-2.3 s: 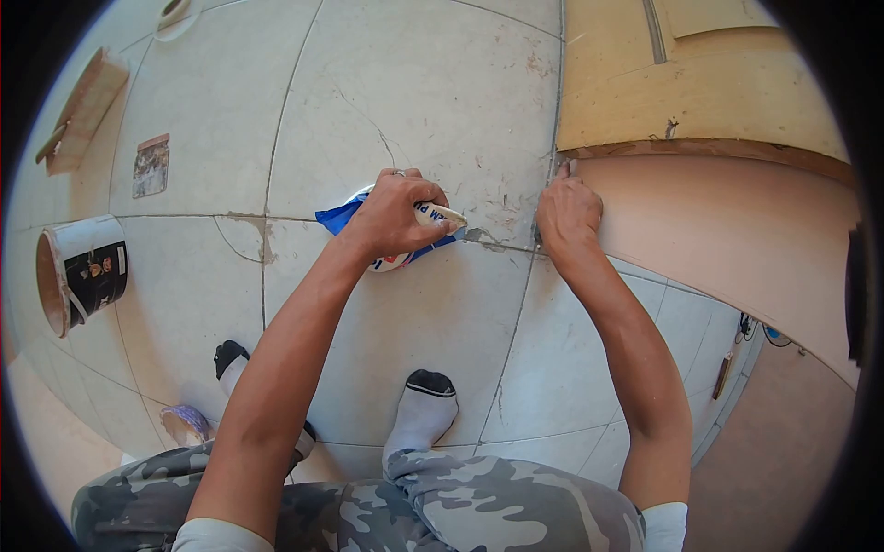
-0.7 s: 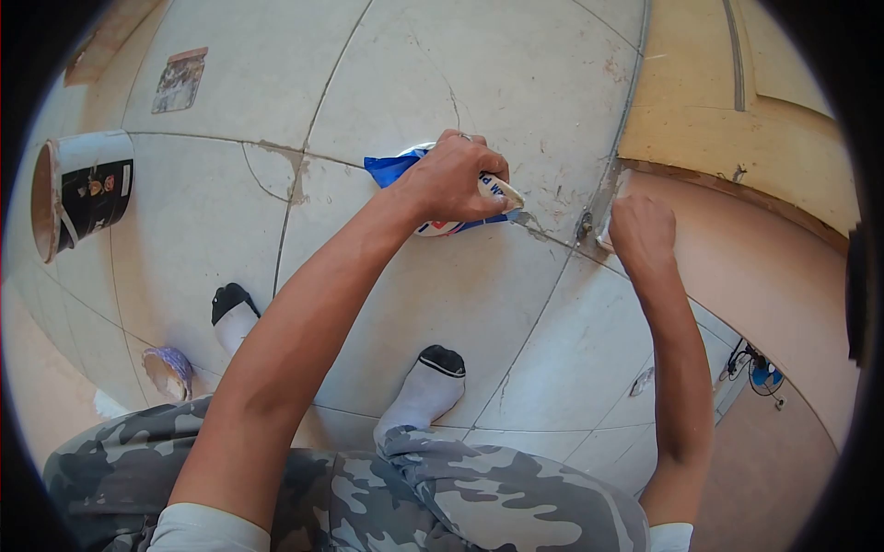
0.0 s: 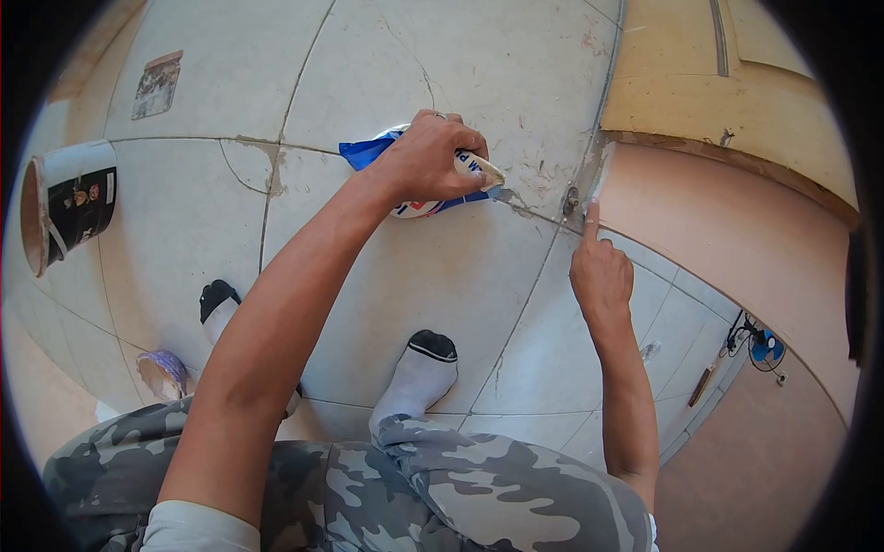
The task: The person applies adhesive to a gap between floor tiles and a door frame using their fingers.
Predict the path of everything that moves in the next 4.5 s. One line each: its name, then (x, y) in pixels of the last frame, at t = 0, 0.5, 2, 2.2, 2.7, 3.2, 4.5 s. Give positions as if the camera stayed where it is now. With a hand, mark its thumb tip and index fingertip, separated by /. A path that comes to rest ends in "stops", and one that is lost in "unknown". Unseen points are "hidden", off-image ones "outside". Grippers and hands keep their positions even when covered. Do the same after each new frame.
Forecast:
blue and white adhesive pouch: (418, 174) (419, 174) (432, 193) (427, 192) (422, 189) (414, 172) (409, 174)
left hand: (482, 180)/(475, 164) (483, 179)/(476, 164) (488, 201)/(481, 183) (488, 204)/(480, 184) (488, 206)/(477, 179) (470, 197)/(468, 184) (472, 201)/(465, 191)
right hand: (591, 250)/(599, 205) (584, 270)/(579, 226) (510, 257)/(534, 225) (506, 238)/(515, 206) (502, 222)/(500, 190) (509, 228)/(507, 197) (497, 225)/(487, 192)

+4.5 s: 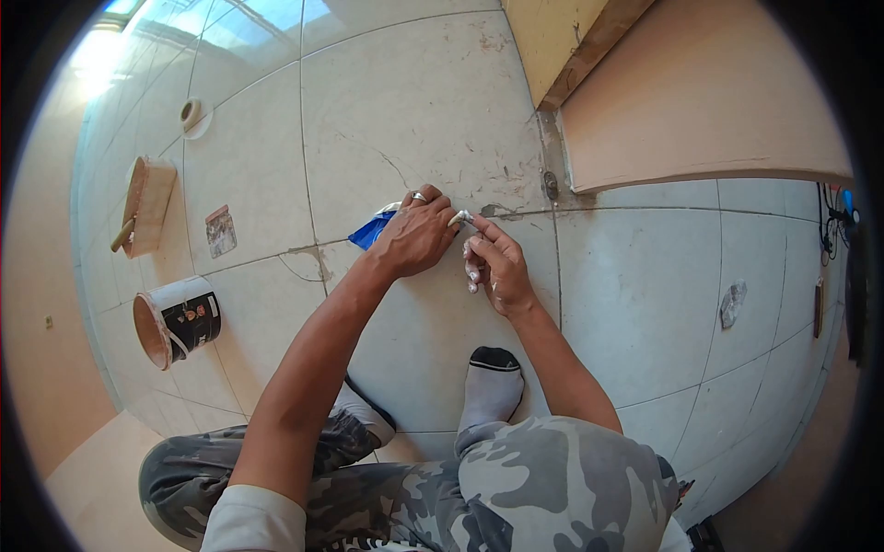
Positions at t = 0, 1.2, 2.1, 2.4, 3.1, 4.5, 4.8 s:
right hand: (473, 239)/(465, 217) (565, 210)/(567, 164) (572, 208)/(569, 166) (575, 211)/(572, 172) (586, 227)/(570, 187) (501, 258)/(510, 220) (479, 243)/(481, 217)

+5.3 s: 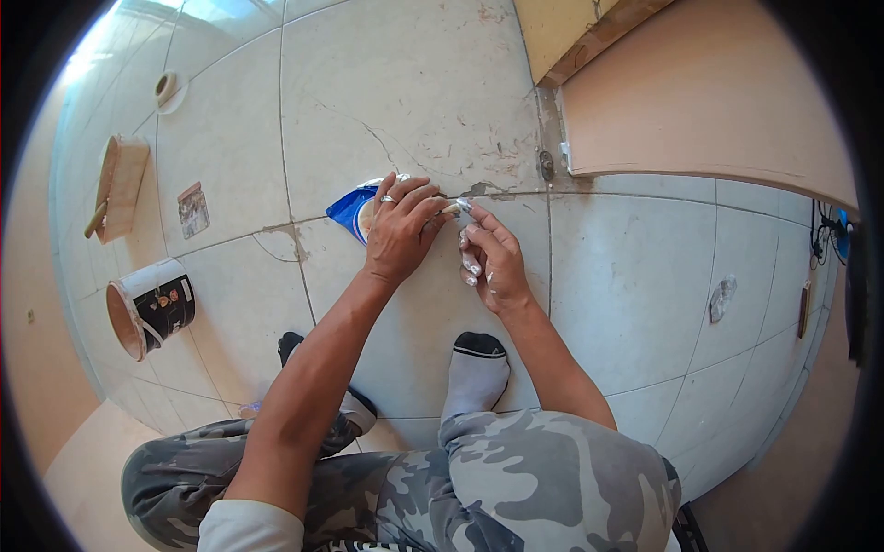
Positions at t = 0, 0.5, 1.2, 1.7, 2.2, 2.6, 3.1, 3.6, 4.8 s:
right hand: (471, 226)/(462, 206) (474, 226)/(465, 205) (566, 221)/(567, 177) (598, 214)/(566, 172) (596, 211)/(565, 172) (595, 205)/(566, 167) (595, 208)/(572, 171) (590, 209)/(568, 173) (603, 205)/(564, 170)

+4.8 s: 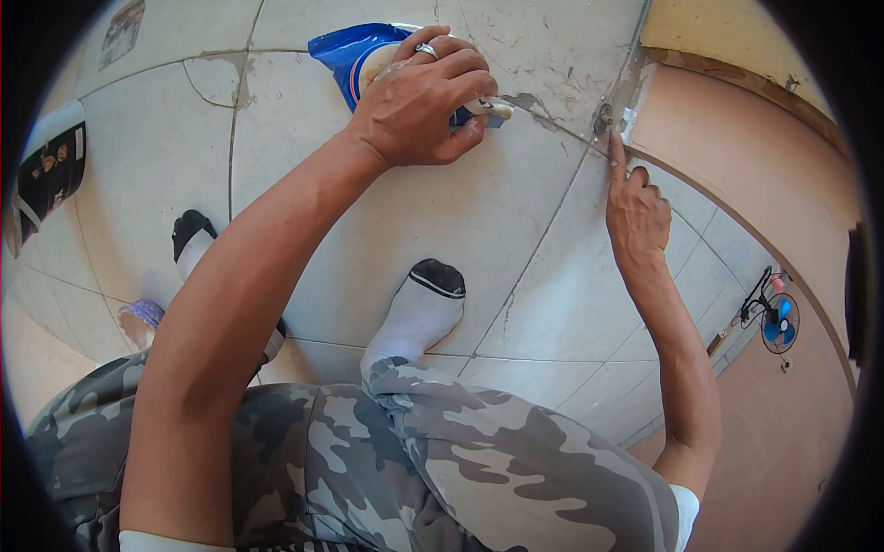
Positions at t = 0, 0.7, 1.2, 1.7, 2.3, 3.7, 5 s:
blue and white adhesive pouch: (394, 77) (394, 75) (424, 77) (435, 74) (433, 75) (401, 70) (403, 71)
left hand: (478, 113)/(485, 93) (476, 115)/(485, 94) (488, 119)/(507, 95) (493, 118)/(510, 98) (488, 120)/(508, 95) (479, 119)/(498, 93) (479, 117)/(497, 92)
right hand: (631, 188)/(616, 135) (634, 223)/(631, 170) (611, 166)/(634, 168) (602, 158)/(629, 159) (618, 153)/(631, 146) (601, 142)/(630, 115) (592, 165)/(620, 132)

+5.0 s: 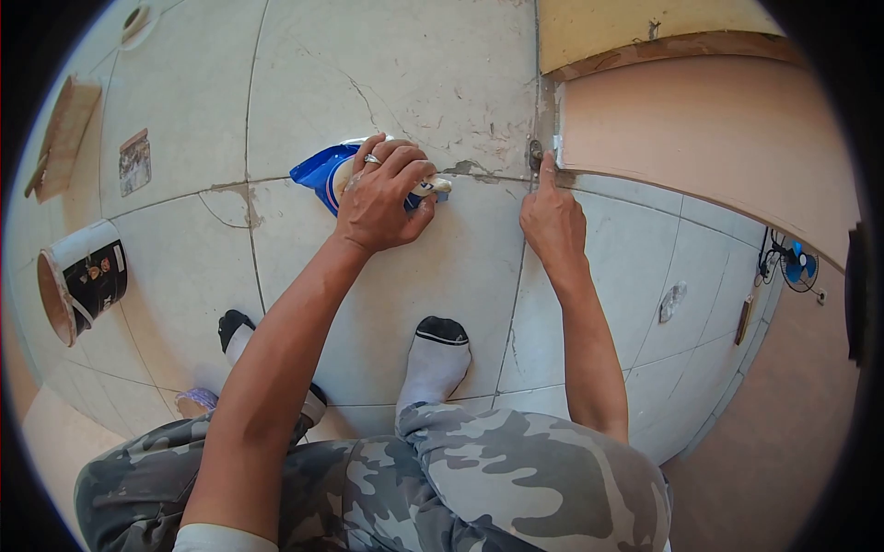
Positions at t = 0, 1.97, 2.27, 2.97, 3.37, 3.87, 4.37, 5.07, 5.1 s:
right hand: (536, 198)/(553, 159) (546, 211)/(553, 173) (544, 209)/(548, 171) (525, 201)/(520, 174) (529, 167)/(559, 138) (528, 128)/(558, 107) (529, 123)/(562, 105) (537, 112)/(548, 109) (537, 111)/(547, 108)

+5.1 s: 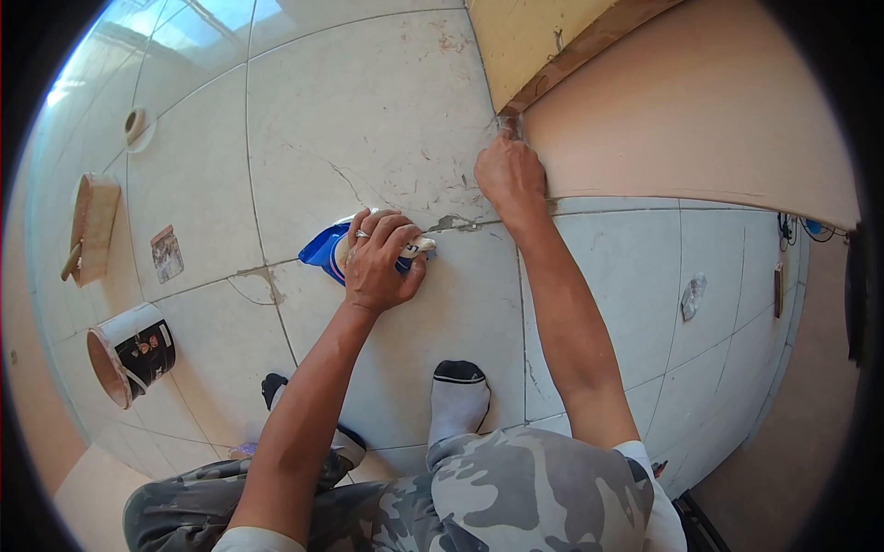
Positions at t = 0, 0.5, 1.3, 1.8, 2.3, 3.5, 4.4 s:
right hand: (498, 151)/(510, 144) (497, 156)/(507, 145) (494, 175)/(528, 152) (471, 263)/(483, 225) (506, 256)/(523, 213) (452, 262)/(440, 242) (524, 225)/(531, 182)

